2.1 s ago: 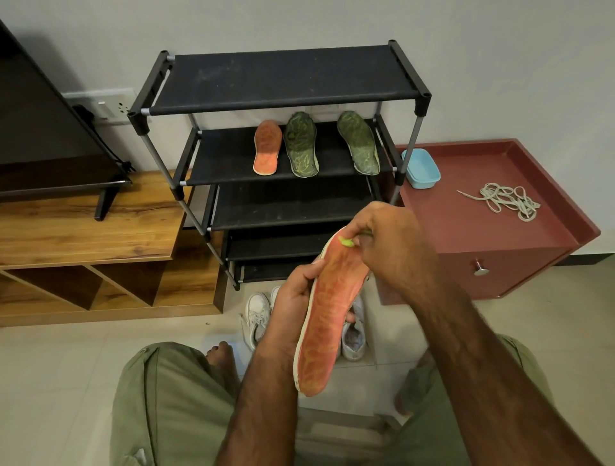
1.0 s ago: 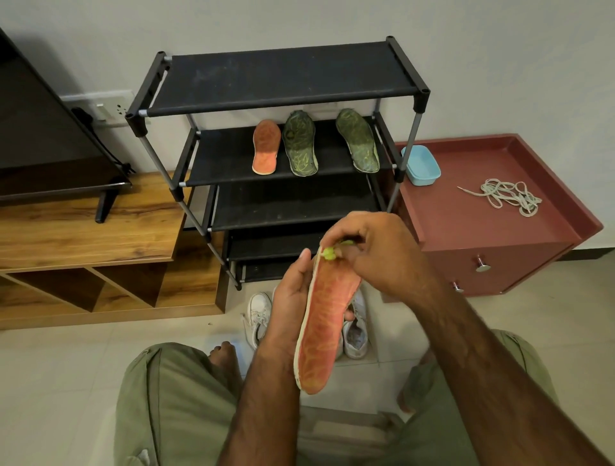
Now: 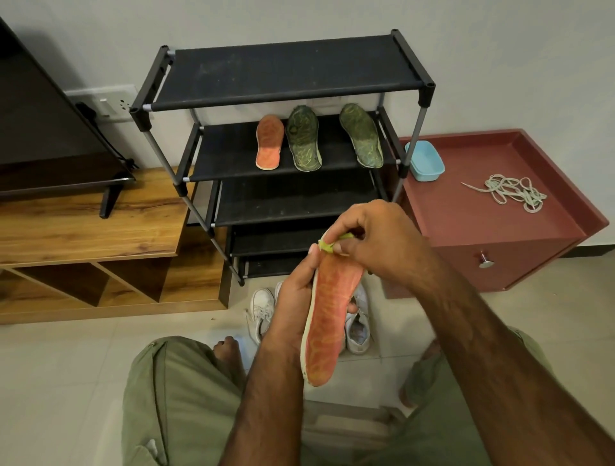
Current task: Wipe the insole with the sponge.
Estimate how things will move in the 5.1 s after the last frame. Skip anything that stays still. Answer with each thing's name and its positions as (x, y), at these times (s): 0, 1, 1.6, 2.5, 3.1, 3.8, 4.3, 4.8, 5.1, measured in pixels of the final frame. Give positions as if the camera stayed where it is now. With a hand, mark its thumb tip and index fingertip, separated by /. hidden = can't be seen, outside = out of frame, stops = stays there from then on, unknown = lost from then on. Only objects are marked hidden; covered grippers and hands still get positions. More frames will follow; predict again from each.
orange insole: (331, 304) (329, 291) (331, 293) (317, 296) (317, 299) (329, 297) (328, 297) (323, 292) (317, 293)
small lime-green sponge: (330, 245) (351, 225) (353, 225) (359, 241) (352, 242) (338, 239) (329, 245) (356, 232) (349, 250)
left hand: (324, 243)/(358, 256) (334, 251)/(359, 260) (332, 252)/(361, 263) (324, 265)/(346, 280) (312, 252)/(347, 268) (319, 247)/(357, 260) (318, 247)/(355, 258) (310, 242)/(350, 260) (309, 247)/(345, 262)
right hand: (335, 242)/(323, 239) (347, 230)/(339, 222) (346, 228)/(345, 222) (355, 255)/(349, 228) (340, 243)/(343, 233) (327, 235)/(330, 232) (320, 242)/(320, 242) (344, 230)/(345, 222) (335, 253)/(341, 247)

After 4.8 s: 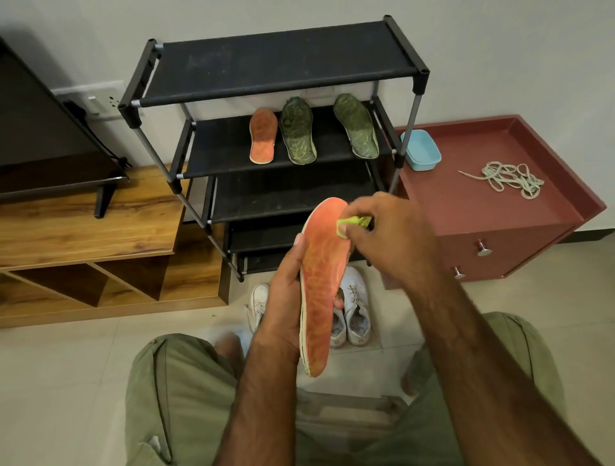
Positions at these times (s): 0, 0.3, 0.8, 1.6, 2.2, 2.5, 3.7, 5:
small lime-green sponge: (352, 224) (345, 242) (342, 260) (353, 230) (341, 239) (334, 250) (342, 243) (349, 250)
left hand: (306, 235)/(347, 253) (305, 241)/(341, 255) (299, 236)/(334, 247) (300, 241)/(331, 251) (298, 245)/(328, 249) (300, 246)/(334, 250) (304, 248)/(339, 259) (320, 251)/(343, 259)
right hand: (339, 222)/(340, 214) (332, 246)/(337, 240) (328, 265)/(330, 262) (342, 228)/(347, 224) (330, 248)/(326, 238) (324, 263)/(318, 240) (335, 250)/(336, 236) (349, 251)/(341, 236)

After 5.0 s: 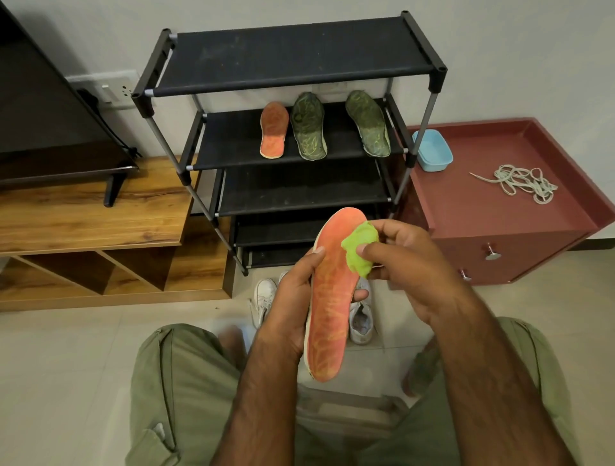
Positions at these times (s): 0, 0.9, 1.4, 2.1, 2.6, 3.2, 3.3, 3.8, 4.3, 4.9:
orange insole: (332, 292) (337, 296) (339, 298) (345, 302) (343, 303) (340, 302) (339, 300) (346, 290) (351, 302) (340, 300)
small lime-green sponge: (359, 248) (337, 257) (342, 265) (358, 241) (352, 244) (356, 256) (365, 243) (351, 230) (337, 247) (326, 266)
left hand: (329, 248)/(352, 257) (330, 244)/(375, 260) (330, 245)/(375, 265) (337, 247)/(379, 269) (337, 247)/(376, 273) (332, 248)/(365, 267) (332, 249)/(371, 269) (329, 249)/(366, 257) (317, 244)/(360, 244) (307, 243)/(355, 247)
right hand: (359, 249)/(351, 234) (335, 262)/(326, 253) (337, 266)/(331, 261) (354, 236)/(348, 232) (351, 244)/(345, 240) (354, 258)/(347, 254) (363, 240)/(358, 238) (359, 236)/(339, 229) (335, 245)/(323, 236) (326, 262)/(316, 257)

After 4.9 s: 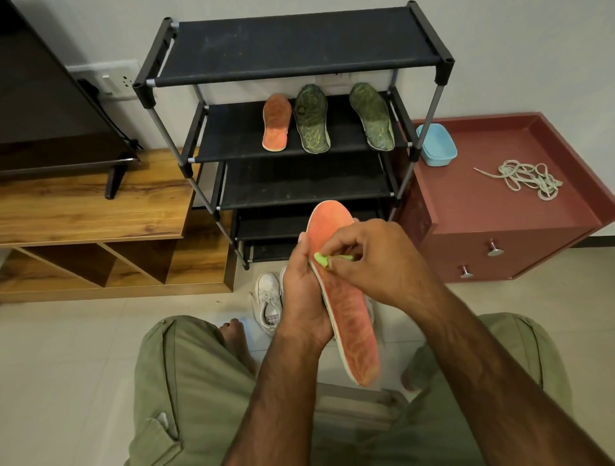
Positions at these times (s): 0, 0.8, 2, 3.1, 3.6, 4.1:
orange insole: (343, 293) (347, 295) (342, 281) (343, 273) (335, 278) (332, 278)
small lime-green sponge: (330, 259) (335, 251) (342, 244) (347, 237) (330, 258) (327, 264)
left hand: (310, 236)/(359, 240) (316, 234)/(364, 243) (324, 238)/(363, 243) (312, 230)/(361, 236) (307, 233)/(355, 243) (305, 233)/(353, 242)
right hand: (329, 255)/(319, 250) (330, 249)/(323, 243) (340, 242)/(328, 231) (343, 235)/(331, 228) (326, 254)/(314, 247) (324, 262)/(309, 255)

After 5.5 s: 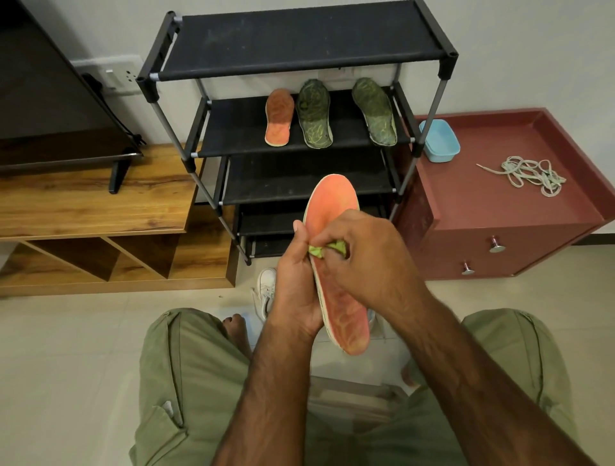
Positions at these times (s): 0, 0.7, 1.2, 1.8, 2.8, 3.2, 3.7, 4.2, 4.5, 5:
orange insole: (333, 265) (336, 263) (339, 263) (337, 266) (337, 266) (340, 263) (340, 261) (345, 262) stops
small lime-green sponge: (327, 250) (343, 238) (356, 224) (356, 247) (353, 223) (351, 239) (353, 238) (350, 242) (354, 231) (348, 249)
left hand: (304, 224)/(354, 231) (303, 223)/(354, 228) (325, 226)/(347, 229) (319, 227)/(345, 233) (321, 228)/(348, 233) (322, 237)/(357, 237) (328, 233)/(371, 244) (330, 228)/(379, 246) (326, 231)/(368, 246) (321, 231)/(366, 247)
right hand: (322, 247)/(309, 239) (341, 238)/(328, 231) (356, 222)/(340, 218) (360, 246)/(339, 249) (350, 221)/(347, 209) (351, 244)/(348, 225) (351, 243)/(348, 221) (338, 241)/(335, 238) (343, 229)/(337, 221) (333, 252)/(325, 250)

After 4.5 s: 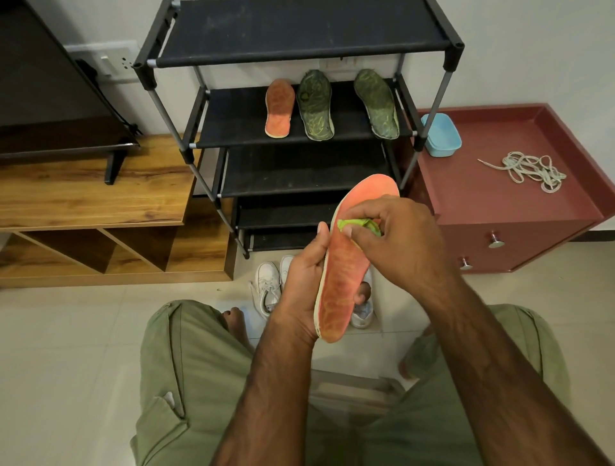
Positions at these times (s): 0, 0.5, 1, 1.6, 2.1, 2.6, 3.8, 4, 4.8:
orange insole: (349, 258) (347, 259) (350, 258) (348, 254) (359, 247) (360, 244) (357, 245) stops
small lime-green sponge: (357, 225) (351, 242) (353, 233) (370, 205) (354, 228) (372, 224) (363, 230) (356, 239) (350, 249)
left hand: (329, 224)/(370, 240) (324, 224)/(369, 241) (328, 221)/(370, 240) (332, 220)/(369, 231) (345, 251)/(368, 228) (340, 254)/(370, 223) (338, 259)/(363, 225) stops
right hand: (346, 223)/(340, 214) (336, 245)/(328, 243) (352, 236)/(338, 233) (370, 210)/(366, 198) (364, 237)/(345, 223) (375, 225)/(363, 214) (362, 235)/(353, 222) (360, 242)/(348, 230) (354, 251)/(342, 239)

